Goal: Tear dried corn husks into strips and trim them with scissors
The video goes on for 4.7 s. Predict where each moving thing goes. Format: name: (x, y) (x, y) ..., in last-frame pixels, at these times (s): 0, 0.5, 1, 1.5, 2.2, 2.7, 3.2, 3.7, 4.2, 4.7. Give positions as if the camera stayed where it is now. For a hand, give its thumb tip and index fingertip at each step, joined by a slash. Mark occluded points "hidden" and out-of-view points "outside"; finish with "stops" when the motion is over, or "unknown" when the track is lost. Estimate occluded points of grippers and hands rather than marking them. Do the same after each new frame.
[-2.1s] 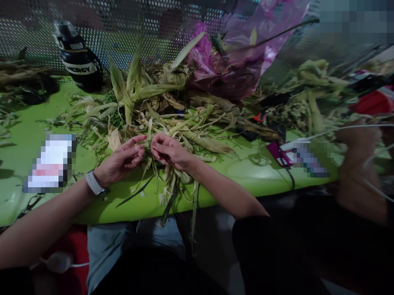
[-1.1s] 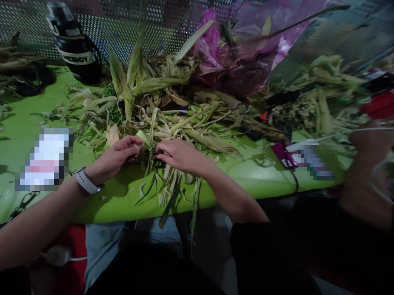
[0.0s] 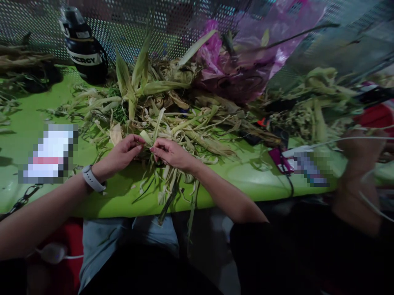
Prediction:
pale green corn husk strip bundle: (150, 147) (147, 146) (147, 147) (149, 145) (145, 145) (144, 146) (142, 146) (144, 146) stops
left hand: (146, 150)/(146, 145) (141, 153)/(147, 141) (141, 151)/(147, 142) (144, 150)/(147, 143) (144, 144)/(140, 147) (145, 145)/(138, 148) (142, 136)/(139, 151) (144, 137)/(147, 151) (154, 156)/(151, 159) (149, 154)/(144, 163)
right hand: (150, 150)/(156, 154) (151, 148)/(154, 152) (149, 151)/(152, 154) (152, 144)/(153, 148) (148, 153)/(150, 156) (148, 153)/(150, 157) (144, 167)/(143, 168) (151, 146)/(154, 151) (149, 145)/(153, 148) (147, 148)/(149, 150)

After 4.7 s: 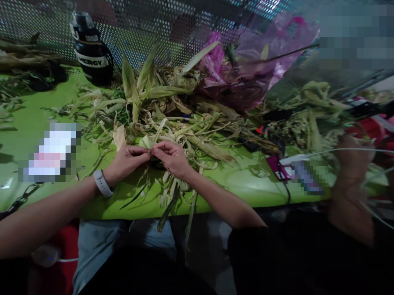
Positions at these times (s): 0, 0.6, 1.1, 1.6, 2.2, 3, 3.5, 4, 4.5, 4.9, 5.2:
pale green corn husk strip bundle: (150, 150) (149, 147) (149, 140) (151, 142) (153, 149) (155, 146) (144, 139) (130, 120) (137, 126) stops
black-handled scissors: hidden (153, 163) (153, 163) (153, 163) (153, 163) (153, 163) (153, 163) (153, 163) (153, 163) (156, 160) (173, 154)
left hand: (152, 156)/(147, 165) (146, 148)/(145, 153) (141, 135)/(139, 138) unknown
right hand: (151, 150)/(152, 153) (157, 154)/(163, 156) (167, 141)/(174, 145) (174, 127)/(177, 133) (173, 132)/(180, 140) (177, 136)/(177, 143) (169, 140)/(171, 148) (193, 109)/(196, 112) (161, 164)/(157, 156) (171, 163)/(166, 156) (186, 167)/(180, 159)

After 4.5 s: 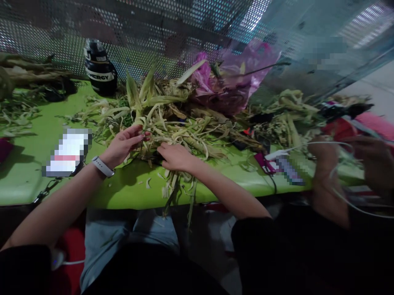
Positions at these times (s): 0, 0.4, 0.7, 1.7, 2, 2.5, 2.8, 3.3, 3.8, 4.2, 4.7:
black-handled scissors: (156, 158) (160, 156) (174, 150) (159, 141) (158, 140) (162, 140) (163, 148) stops
left hand: (145, 137)/(144, 129) (144, 135)/(142, 130) (143, 136)/(142, 128) (144, 138)/(141, 128) (145, 139)/(143, 129) (147, 141)/(145, 133) (147, 145)/(143, 130) (147, 143)/(140, 126) (147, 143)/(134, 119) stops
right hand: (164, 161)/(160, 154) (172, 159)/(167, 154) (185, 161)/(180, 156) (164, 152)/(168, 143) (163, 151)/(167, 142) (163, 151)/(170, 148) (167, 157)/(173, 161) (165, 155)/(171, 162) stops

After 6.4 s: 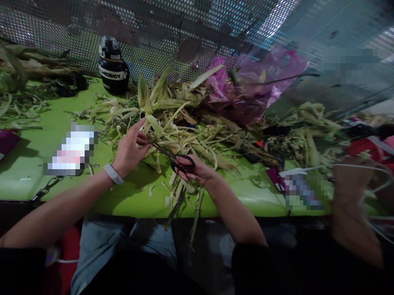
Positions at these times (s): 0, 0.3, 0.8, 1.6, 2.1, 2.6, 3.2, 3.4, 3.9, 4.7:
pale green corn husk strip bundle: (154, 133) (154, 133) (155, 133) (155, 134) (156, 134) (151, 133) (150, 130) (149, 127) (205, 51) (148, 137)
black-handled scissors: (170, 156) (170, 156) (171, 156) (170, 155) (170, 156) (175, 158) (166, 169) stops
left hand: (149, 146)/(145, 120) (149, 146)/(146, 120) (149, 146)/(146, 120) (150, 146)/(149, 122) (150, 147)/(149, 123) (151, 146)/(145, 127) (151, 140)/(147, 124) (149, 136)/(147, 121) (141, 126)/(140, 116) (150, 138)/(148, 132)
right hand: (176, 158)/(177, 171) (176, 158)/(177, 171) (175, 158)/(177, 171) (175, 158)/(176, 170) (170, 161)/(174, 171) (175, 167)/(179, 169) (172, 153)/(168, 147) (160, 135)/(152, 126) (189, 37)/(209, 69) (150, 140)/(152, 138)

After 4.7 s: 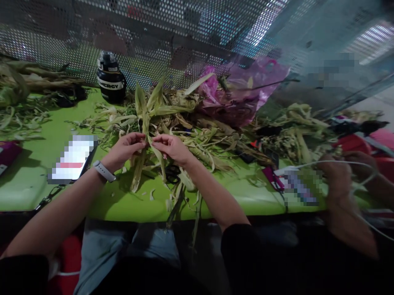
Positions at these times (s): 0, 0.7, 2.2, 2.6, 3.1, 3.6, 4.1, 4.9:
pale green corn husk strip bundle: (147, 143) (151, 146) (150, 148) (152, 148) (149, 144) (152, 146) (153, 145) (153, 154)
left hand: (149, 145)/(147, 138) (151, 145)/(151, 139) (148, 141)/(146, 144) (154, 148)/(150, 149) (151, 147)/(149, 149) (153, 150)/(151, 151) (156, 151)/(151, 155) (154, 159)/(144, 161)
right hand: (150, 146)/(152, 144) (154, 147)/(155, 146) (150, 151)/(157, 156) (153, 155)/(158, 161) (154, 151)/(156, 155) (157, 140)/(161, 146) (157, 144)/(158, 147) (162, 143)/(158, 141)

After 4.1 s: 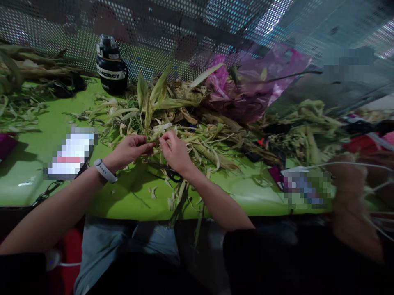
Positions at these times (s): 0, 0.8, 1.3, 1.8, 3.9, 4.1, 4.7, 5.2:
pale green corn husk strip bundle: (156, 141) (155, 150) (153, 147) (150, 148) (151, 139) (153, 137) stops
left hand: (159, 147)/(153, 152) (157, 156)/(146, 158) (155, 147)/(142, 151) (151, 147)/(144, 148) (154, 142)/(149, 129) (153, 140)/(148, 130) (152, 137)/(155, 140) (154, 141)/(153, 136)
right hand: (160, 139)/(161, 143) (166, 139)/(161, 136) (167, 140)/(161, 137) (149, 159)/(146, 144) (153, 145)/(151, 145) (156, 139)/(153, 140) (154, 136)/(155, 142) (155, 136)/(160, 135)

